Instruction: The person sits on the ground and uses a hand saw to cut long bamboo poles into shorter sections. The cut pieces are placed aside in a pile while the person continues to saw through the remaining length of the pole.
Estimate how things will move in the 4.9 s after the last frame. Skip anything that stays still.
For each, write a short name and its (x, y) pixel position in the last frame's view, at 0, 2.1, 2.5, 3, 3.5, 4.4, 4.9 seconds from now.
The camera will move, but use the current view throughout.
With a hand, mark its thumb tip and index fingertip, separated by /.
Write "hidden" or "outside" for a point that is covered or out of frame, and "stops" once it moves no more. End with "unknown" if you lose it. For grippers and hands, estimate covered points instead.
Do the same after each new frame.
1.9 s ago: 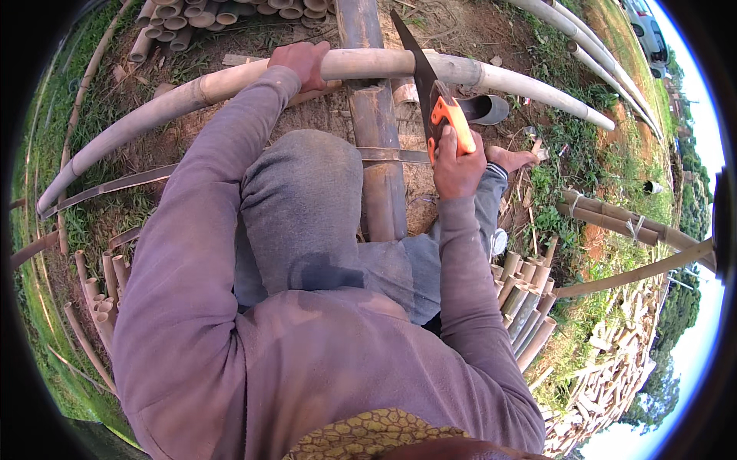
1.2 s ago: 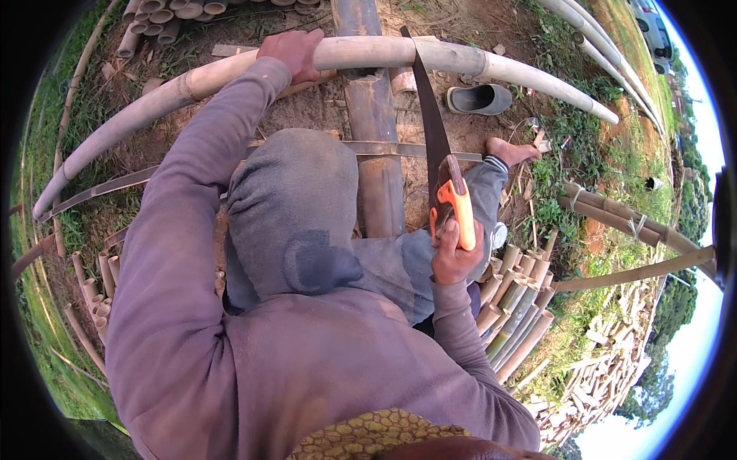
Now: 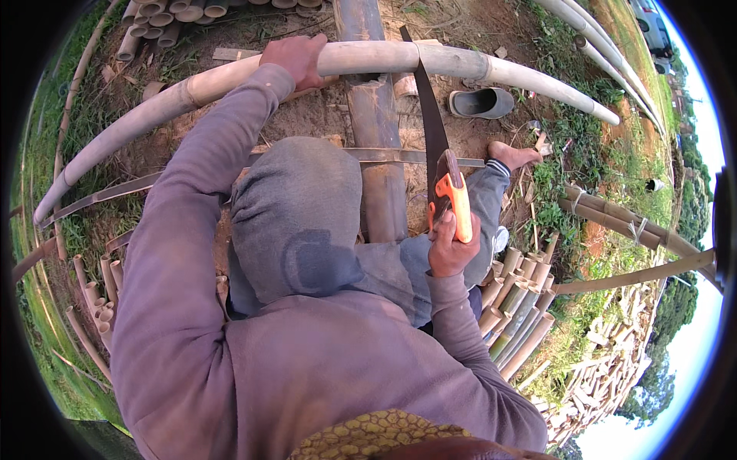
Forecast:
hand saw with orange handle: (439, 155) (432, 118) (425, 65) (426, 62) (423, 83) (479, 91) (503, 112)
long pale bamboo pole: (221, 80) (201, 86) (206, 78) (205, 75) (218, 72) (235, 73) (189, 94)
pale bamboo pole section: (524, 77) (527, 80) (531, 85) (528, 88) (520, 91) (516, 84) (510, 105)
left hand: (322, 77)/(314, 48) (309, 81)/(315, 55) (314, 79)/(325, 61) (314, 74)/(325, 58) (316, 81)/(326, 63) (315, 76)/(321, 43) (146, 111)/(144, 131)
right hand: (448, 202)/(453, 197) (446, 166)/(448, 161) (441, 101)/(446, 106) (439, 94)/(446, 95) (430, 123)/(438, 125) (473, 142)/(486, 142) (470, 115)/(497, 111)

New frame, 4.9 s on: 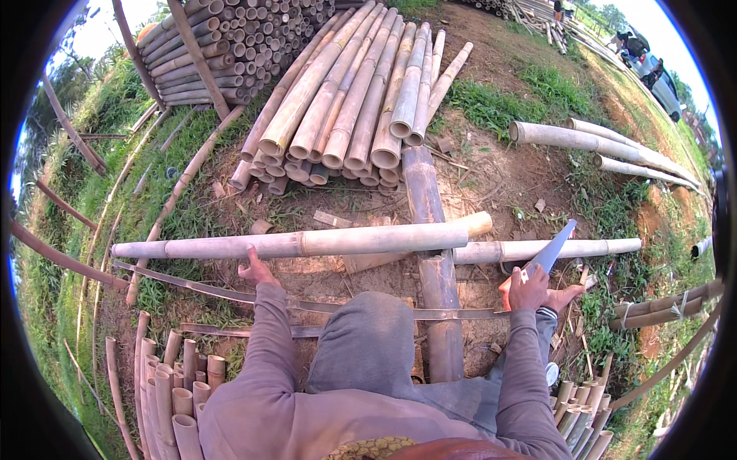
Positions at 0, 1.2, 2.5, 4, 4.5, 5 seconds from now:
hand saw with orange handle: (541, 260) (529, 292) stops
long pale bamboo pole: (288, 244) (480, 252) hidden hidden hidden hidden
pale bamboo pole section: (547, 250) (547, 250) (547, 250) (386, 237) (304, 257) (304, 257)
split bamboo measuring stick: (236, 331) (236, 331) (236, 331) (236, 331) (236, 331) (263, 341)
left hand: (252, 244)/(244, 259) (493, 251)/(489, 239) (331, 266)/(325, 254) (200, 227)/(215, 200) (238, 282)/(224, 276) (269, 346)/(272, 333)
right hand: (511, 271)/(532, 262) (586, 433)/(617, 408) (414, 253)/(432, 233) (511, 359)/(524, 350) (431, 286)/(432, 265) (384, 332)/(382, 314)

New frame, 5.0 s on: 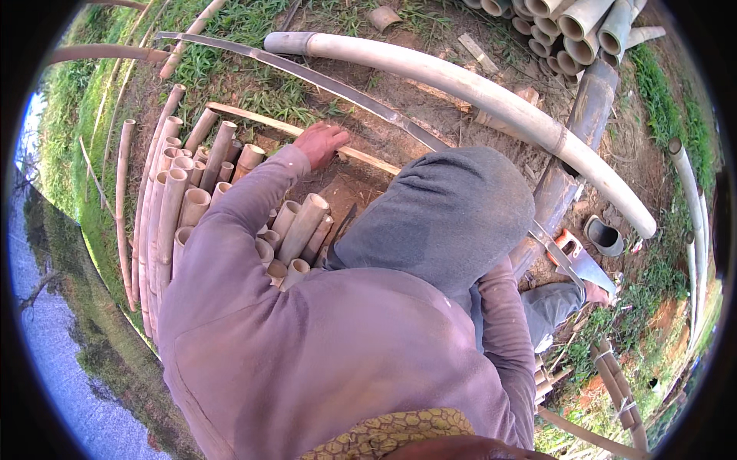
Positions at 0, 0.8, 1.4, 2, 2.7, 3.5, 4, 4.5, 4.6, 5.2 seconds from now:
hand saw with orange handle: (583, 264) (583, 264) (583, 264) (583, 264) (583, 264) (602, 292) (624, 306) (591, 257) (588, 260) (578, 271)
pale bamboo pole section: (478, 92) (469, 88) (506, 110) (539, 133) (574, 163) (573, 160) (567, 155) (563, 152) stops
split bamboo measuring stick: (328, 145) (419, 85) (436, 71) (455, 78) (499, 97) (492, 90) stops
left hand: (331, 152)/(343, 138) (428, 95)/(429, 79) (437, 90)/(438, 61) (488, 123)/(508, 96) (525, 140)/(548, 113) (525, 139)/(546, 114) (529, 142)/(546, 118) stops
right hand: (472, 207)/(482, 186) (539, 175)/(548, 154) (546, 141)/(555, 124) (578, 189)/(589, 186) (569, 268)/(565, 263) (587, 290)/(597, 298) (583, 340)/(593, 340) (560, 293)/(581, 290) (557, 299)/(578, 294) (547, 313)/(566, 306)

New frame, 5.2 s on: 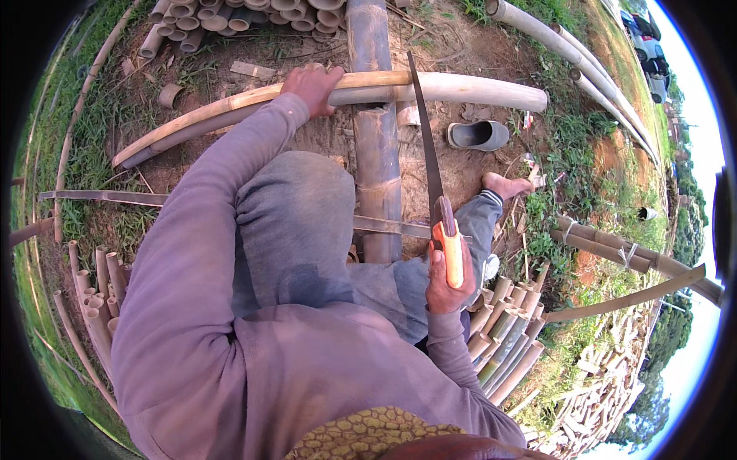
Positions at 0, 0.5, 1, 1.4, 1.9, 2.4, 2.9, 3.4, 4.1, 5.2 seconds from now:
hand saw with orange handle: (435, 184) (432, 175) (422, 116) (423, 106) (421, 160) (419, 196) (418, 183) (417, 146) (421, 194) (417, 169)
pale bamboo pole section: (343, 95) (347, 95) (337, 82) (337, 89) (331, 93) stops
split bamboo measuring stick: (263, 94) (258, 96) (255, 108) (162, 182) stops
right hand: (436, 244)/(455, 224) (435, 230)/(454, 210) (426, 163)/(448, 145) (434, 154)/(453, 137) (441, 223)/(459, 202) (443, 256)/(460, 231) (440, 245)/(457, 221) (440, 200)/(456, 180) (439, 259)/(461, 234) (438, 234)/(456, 211)

